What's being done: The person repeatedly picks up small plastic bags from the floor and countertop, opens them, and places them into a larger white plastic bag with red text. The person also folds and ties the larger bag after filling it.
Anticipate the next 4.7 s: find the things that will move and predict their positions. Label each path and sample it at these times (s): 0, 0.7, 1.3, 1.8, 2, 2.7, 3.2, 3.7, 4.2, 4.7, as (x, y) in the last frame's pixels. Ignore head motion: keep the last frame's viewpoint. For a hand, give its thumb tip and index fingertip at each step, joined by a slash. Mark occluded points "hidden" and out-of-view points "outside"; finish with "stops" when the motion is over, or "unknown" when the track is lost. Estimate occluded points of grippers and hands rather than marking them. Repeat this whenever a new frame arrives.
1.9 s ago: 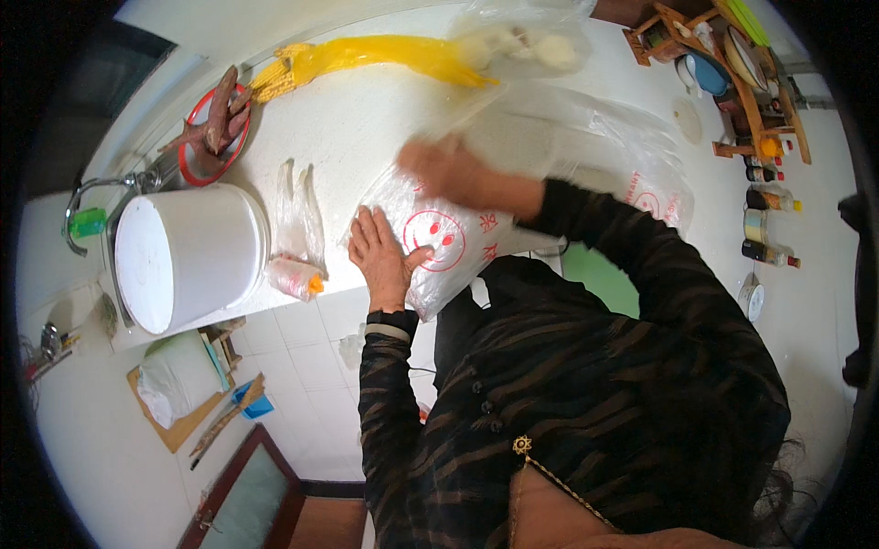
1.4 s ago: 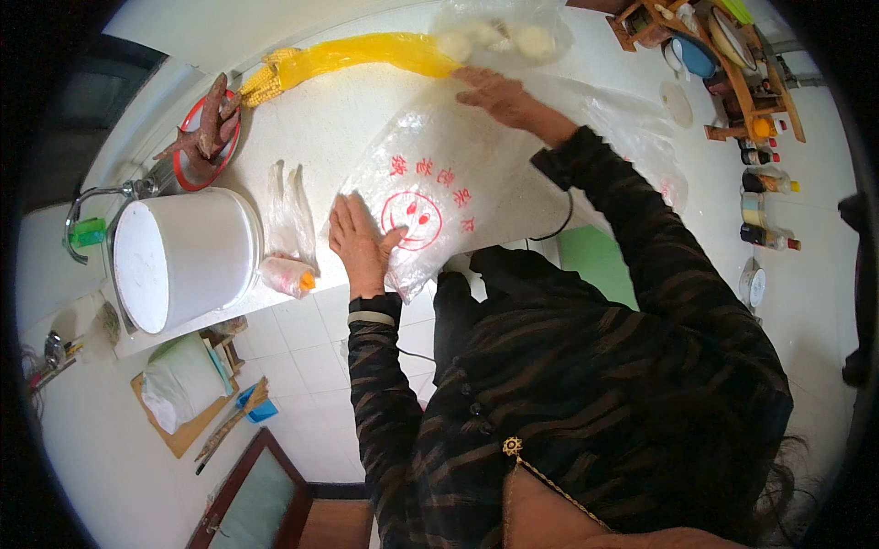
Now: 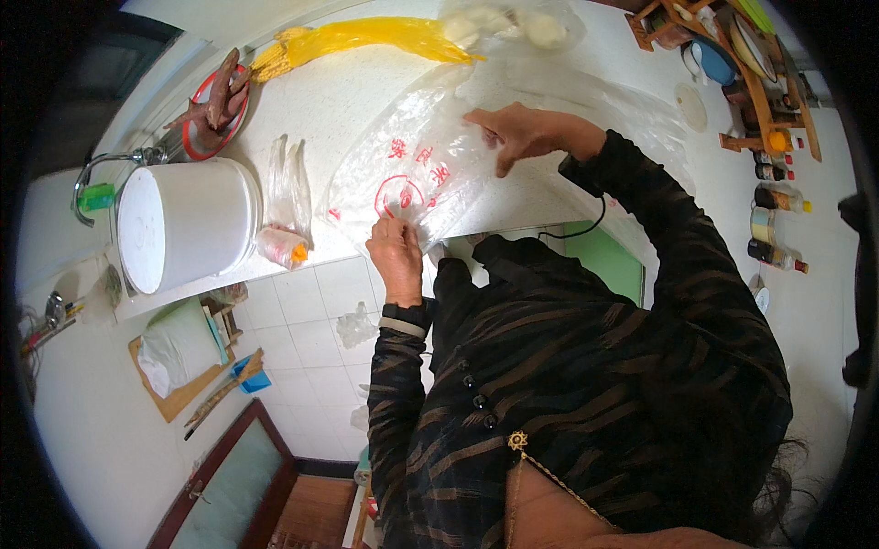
clear plastic bag with red smiley print: (419, 165) (419, 165) (423, 165) (427, 176) (412, 177) (421, 169) (422, 167) (425, 165) (443, 153) (448, 148)
left hand: (413, 232)/(408, 221) (410, 247)/(419, 216) (421, 256)/(416, 223) (368, 256)/(349, 252) (365, 263)/(327, 242) (391, 282)/(389, 259) (395, 269)/(385, 244) (401, 265)/(392, 237) (406, 262)/(394, 223) (392, 259)/(372, 228)
right hand: (490, 159)/(475, 132) (508, 148)/(481, 129) (471, 157)/(467, 122) (451, 137)/(459, 127) (444, 119)/(442, 111) (471, 129)/(466, 112) (470, 123)/(473, 122) (445, 130)/(435, 106) (399, 196)/(397, 198) (405, 188)/(383, 183)

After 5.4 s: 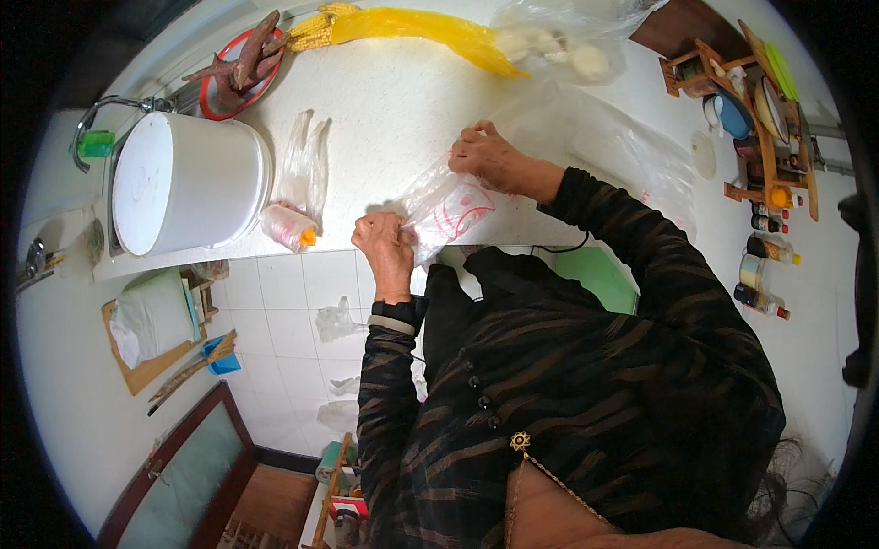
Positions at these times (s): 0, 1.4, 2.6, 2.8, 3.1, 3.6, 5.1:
clear plastic bag with red smiley print: (457, 196) (465, 194) (462, 188) (461, 188) (469, 179) (480, 156) (434, 172)
left hand: (404, 233)/(404, 223) (401, 235)/(398, 217) (433, 228)/(391, 189) (431, 228)/(396, 187) (431, 227)/(410, 187) (436, 226)/(409, 191) (382, 228)/(368, 216)
right hand: (472, 173)/(461, 172) (482, 165)/(487, 160) (472, 165)/(467, 167) (474, 170)/(474, 169) (470, 144)/(483, 138) (420, 213)/(402, 184) (456, 136)/(472, 129)

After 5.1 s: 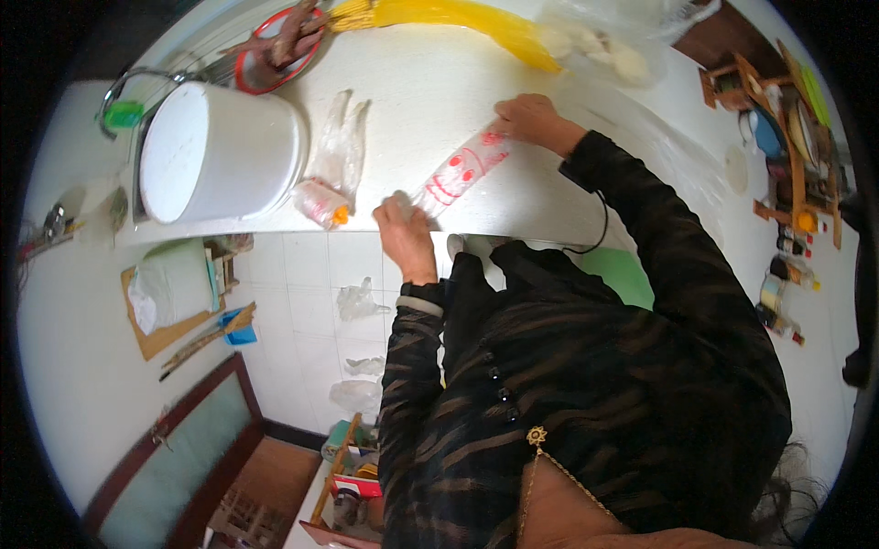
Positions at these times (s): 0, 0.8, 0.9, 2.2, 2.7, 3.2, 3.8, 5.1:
clear plastic bag with red smiley print: (471, 161) (477, 147) (478, 151) (320, 170) (332, 175) (340, 166) (369, 147) (435, 259)
roll of plastic bags with orange core: (321, 202) (317, 194) (315, 189) (332, 224) (337, 220) (356, 225) (348, 240) (423, 284)
left hand: (415, 212)/(402, 199) (350, 194)/(319, 207) (339, 195)/(322, 203) (346, 234)/(335, 205) (377, 222)/(373, 204) (374, 230)/(367, 205) (353, 249)/(346, 221) (416, 287)/(419, 242)
right hand: (495, 127)/(511, 121) (435, 196)/(421, 194) (430, 197)/(418, 194) (370, 206)/(338, 184) (376, 204)/(351, 196) (389, 200)/(362, 183) (400, 191)/(367, 161) (406, 260)/(425, 254)

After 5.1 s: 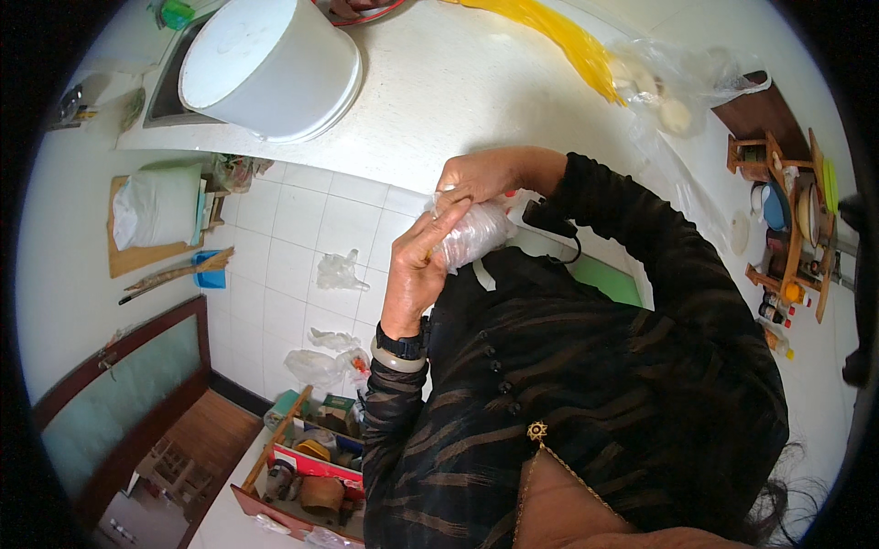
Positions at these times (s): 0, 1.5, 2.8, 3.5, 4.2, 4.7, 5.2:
clear plastic bag with red smiley print: (470, 226) (437, 199) (426, 203) (426, 225) (447, 224) (419, 208) (402, 196)
roll of plastic bags with orange core: (467, 239) (465, 241) (410, 213) (373, 199) hidden hidden hidden
left hand: (442, 249)/(466, 201) (417, 223)/(456, 227) (405, 222)/(395, 207) (376, 209)/(358, 206) (436, 240)/(434, 213) (402, 224)/(388, 205) (385, 213)/(361, 186)
right hand: (439, 219)/(455, 221) (456, 179)/(441, 176) (438, 233)/(434, 231) (449, 239)/(437, 233) (423, 170)/(421, 177) (425, 205)/(409, 192) (440, 234)/(440, 234)

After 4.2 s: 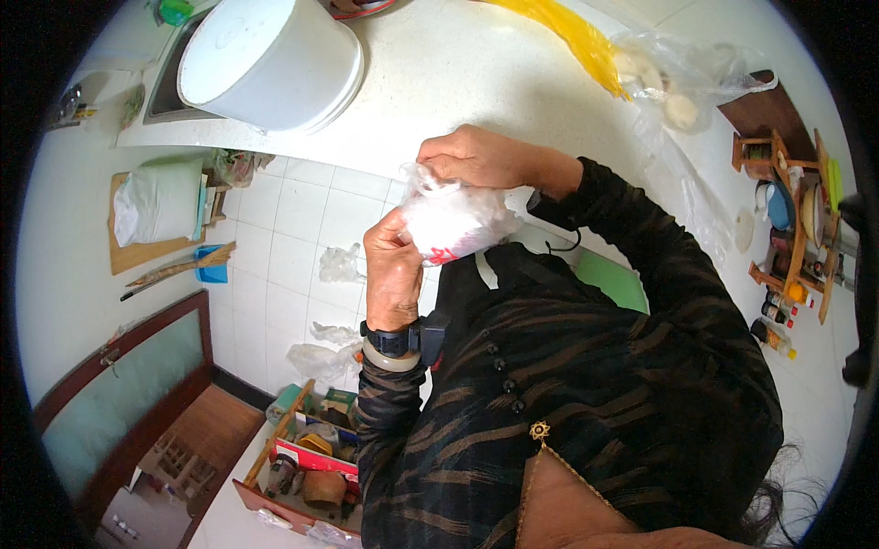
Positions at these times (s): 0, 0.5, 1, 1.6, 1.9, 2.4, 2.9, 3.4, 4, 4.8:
clear plastic bag with red smiley print: (450, 220) (420, 202) (403, 190) (424, 169) (429, 193) (425, 186) (411, 192) (402, 189) (385, 224) (448, 96)
left hand: (439, 236)/(437, 209) (404, 220)/(390, 200) (387, 209)/(363, 181) (420, 191)/(405, 172) (423, 196)/(415, 177) (433, 203)/(418, 180) (420, 201)/(406, 179) (419, 195)/(408, 176) (394, 223)/(384, 217) (434, 306)/(412, 294)
right hand: (426, 166)/(424, 173) (428, 200)/(412, 187) (443, 230)/(443, 229) (427, 204)/(424, 206) (439, 182)/(432, 179) (439, 200)/(432, 195) (427, 193)/(419, 174) (418, 169)/(413, 162) (402, 215)/(383, 193) (454, 90)/(442, 57)

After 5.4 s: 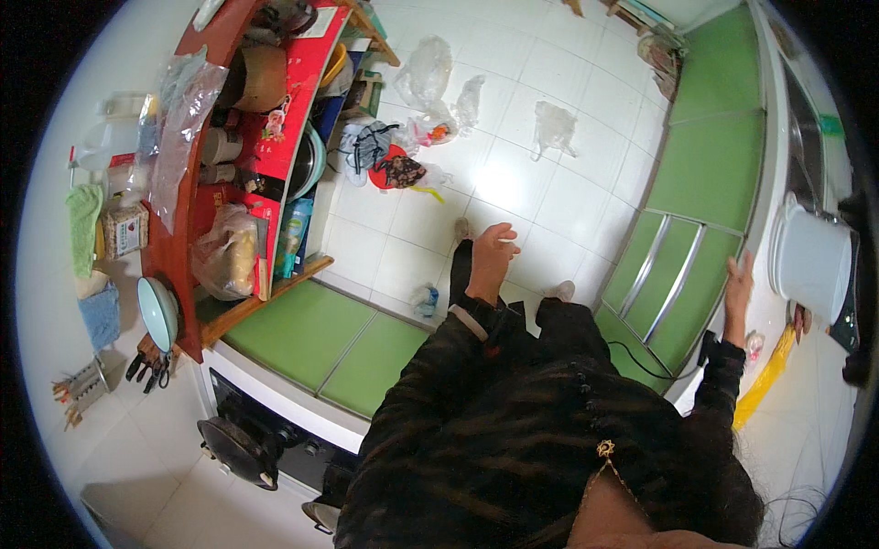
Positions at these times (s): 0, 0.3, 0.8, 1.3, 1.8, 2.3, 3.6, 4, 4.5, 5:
gray striped apron: (368, 144) (368, 144) (368, 144) (361, 168) (378, 242) stops
dark floral cloth: (402, 172) (402, 172) (402, 172) (402, 172) (403, 195) (396, 267) stops
red round lid: (386, 166) (386, 166) (386, 166) (386, 166) (386, 166) (379, 184) (377, 205) stops
plain translucent plastic bag: hidden hidden hidden hidden (381, 154) (381, 154) (381, 154) (392, 170) (387, 158) (400, 166)
left hand: (512, 243)/(510, 226) (457, 233)/(456, 223) (496, 230)/(496, 225) (478, 212)/(477, 205) (487, 214)/(486, 207) (488, 216)/(487, 209) (488, 214)/(487, 208) (483, 217)/(484, 211) (465, 213)/(466, 219) (470, 213)/(463, 206)
right hand: (732, 261)/(749, 248) (509, 135)/(511, 108) (407, 152)/(402, 137) (385, 190)/(377, 187) (406, 199)/(401, 194) (399, 189)/(401, 184) (440, 165)/(432, 162) (436, 166)/(432, 160) (455, 158)/(453, 157) (481, 189)/(484, 194)

